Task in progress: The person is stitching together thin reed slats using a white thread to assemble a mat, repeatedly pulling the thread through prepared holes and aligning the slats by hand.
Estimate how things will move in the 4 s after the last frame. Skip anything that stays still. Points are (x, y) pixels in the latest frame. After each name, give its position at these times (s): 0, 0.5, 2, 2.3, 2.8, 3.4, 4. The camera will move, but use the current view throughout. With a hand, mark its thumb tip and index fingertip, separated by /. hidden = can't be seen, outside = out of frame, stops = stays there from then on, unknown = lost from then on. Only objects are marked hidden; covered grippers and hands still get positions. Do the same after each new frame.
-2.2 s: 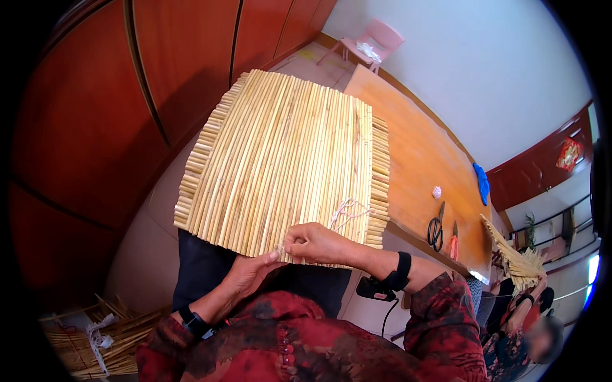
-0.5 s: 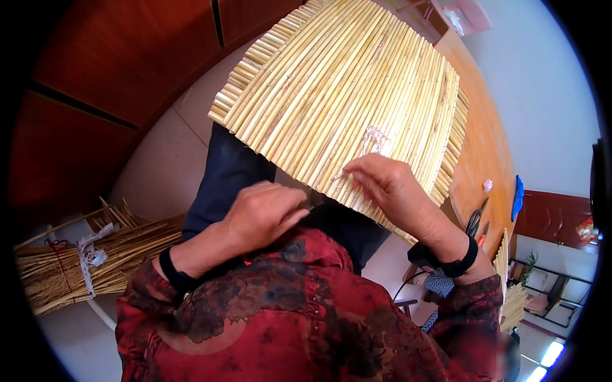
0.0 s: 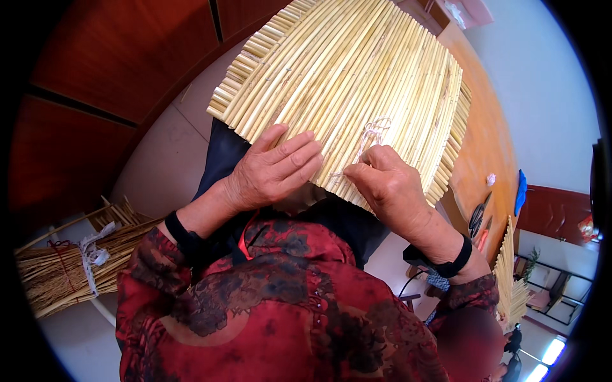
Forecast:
reed slat mat: (349, 95) (346, 98) (365, 81) (416, 160) outside (281, 113) (290, 126)
white thread with needle: (374, 133) (376, 133) hidden (526, 245) hidden (333, 44) (314, 96)
left hand: (304, 169)/(319, 157) (302, 166)/(317, 157) (309, 174)/(324, 158) (293, 302)/(294, 307) unknown
right hand: (357, 181)/(355, 175) (358, 186)/(347, 174) (415, 178)/(396, 162) unknown

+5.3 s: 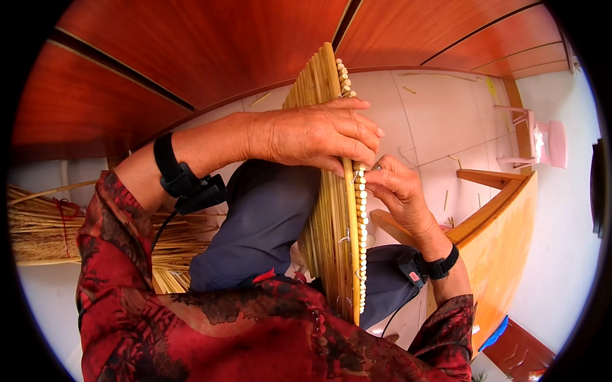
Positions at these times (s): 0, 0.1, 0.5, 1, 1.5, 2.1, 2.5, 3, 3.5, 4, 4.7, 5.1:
reed slat mat: (335, 191) (334, 192) (335, 193) (332, 193) (329, 193) (326, 192) (327, 193) (327, 193) (327, 193) (328, 193) (323, 195) (353, 142)
white thread with needle: (371, 170) (372, 171) (369, 172) (367, 170) (365, 180) (363, 181) hidden hidden hidden hidden hidden hidden
left hand: (338, 176)/(373, 168) (337, 176)/(372, 168) (338, 171)/(378, 163) (336, 165)/(372, 161) (331, 164)/(362, 161) (334, 167)/(360, 161) (336, 168)/(363, 163) (333, 166)/(362, 162) (332, 164)/(363, 160) (333, 163)/(362, 157) (330, 158)/(352, 145) (358, 109)/(362, 88)
right hand: (365, 188)/(360, 178) (365, 190)/(360, 179) (363, 188)/(361, 178) (368, 184)/(364, 176) (372, 188)/(362, 178) (375, 188)/(362, 176) (370, 188)/(359, 175) (368, 187)/(357, 174) (358, 181)/(358, 173) (358, 181)/(360, 173) (359, 170)/(357, 147) (455, 221)/(464, 202)

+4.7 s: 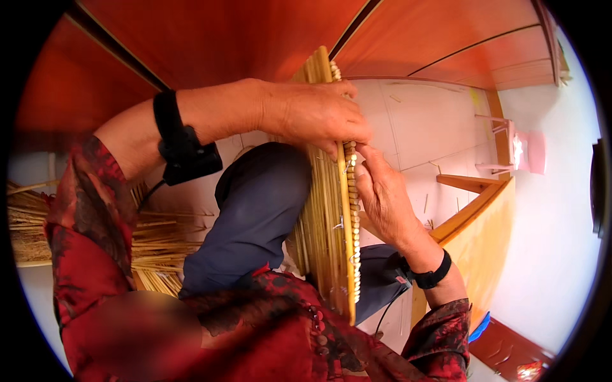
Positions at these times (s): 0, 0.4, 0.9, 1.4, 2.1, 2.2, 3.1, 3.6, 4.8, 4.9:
reed slat mat: (327, 191) (359, 145) (479, 109) (486, 139) (451, 146) (421, 138) (360, 140) (381, 156) (384, 202) (384, 202)
white thread with needle: hidden hidden hidden hidden (370, 80) (347, 76) (414, 144) (404, 204) (397, 206) (397, 207)
left hand: (334, 158)/(354, 147) (361, 116)/(366, 97) (463, 26)/(452, 2) (428, 34)/(423, 23) (349, 83)/(339, 72) (331, 87)/(321, 80) (359, 102)/(346, 94) (371, 160)/(368, 150) (390, 204)/(388, 198) (393, 202)/(390, 198)
right hand: (359, 169)/(357, 149) (442, 213)/(450, 197) (444, 189)/(454, 182) (449, 196)/(460, 189) (380, 123)/(392, 108) (361, 121)/(374, 113) (477, 130)/(463, 138) (501, 263)/(500, 257) (394, 222)/(382, 225) (392, 223)/(380, 226)

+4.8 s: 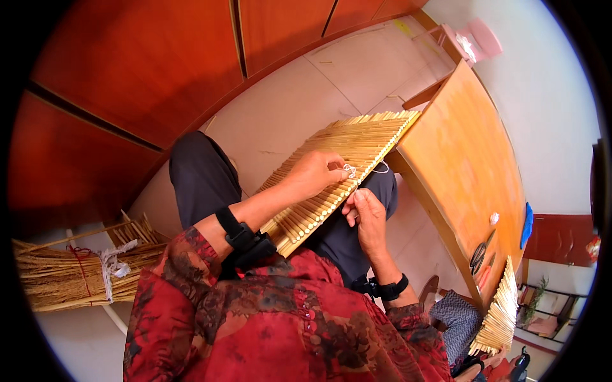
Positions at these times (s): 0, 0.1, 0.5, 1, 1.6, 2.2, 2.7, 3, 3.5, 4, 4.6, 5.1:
reed slat mat: (330, 177) (330, 177) (330, 177) (330, 177) (330, 177) (332, 173) (332, 165) (336, 162) (355, 145) (354, 143) (288, 151) (290, 140)
white thread with needle: (354, 173) (355, 174) (352, 173) (369, 175) (353, 173) (364, 188) (378, 196) (383, 194) (379, 202) (388, 205) (351, 166) (258, 140)
left hand: (344, 175)/(342, 169) (348, 171)/(345, 168) (327, 149)/(329, 154) (344, 174)/(348, 168) (327, 159)/(327, 163) (352, 199)/(350, 167) (326, 195)/(337, 164) (329, 192)/(339, 164) (333, 166)/(336, 150) (324, 170)/(330, 150) (262, 155)/(268, 134) (253, 159)/(256, 133)
right hand: (358, 192)/(348, 202) (358, 195)/(347, 204) (361, 196)/(350, 207) (357, 195)/(347, 205) (356, 197)/(347, 207) (358, 200)/(347, 210) (430, 229)/(418, 235) (440, 231)/(429, 237) (411, 213)/(394, 224) (411, 229)/(393, 239) (405, 184)/(395, 177) (270, 153)/(264, 146)

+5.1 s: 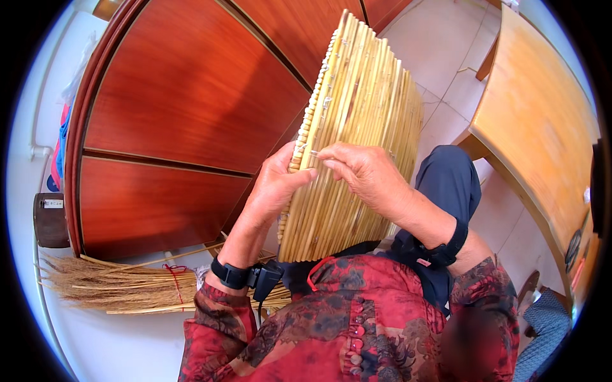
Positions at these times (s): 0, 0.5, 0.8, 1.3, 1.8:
white thread with needle: (315, 153) (320, 153) (322, 154) (325, 154) (327, 153)
right hand: (329, 163)/(323, 157) (337, 161)/(329, 156) (340, 161)/(330, 157) (343, 162)/(334, 156) (345, 162)/(336, 155)

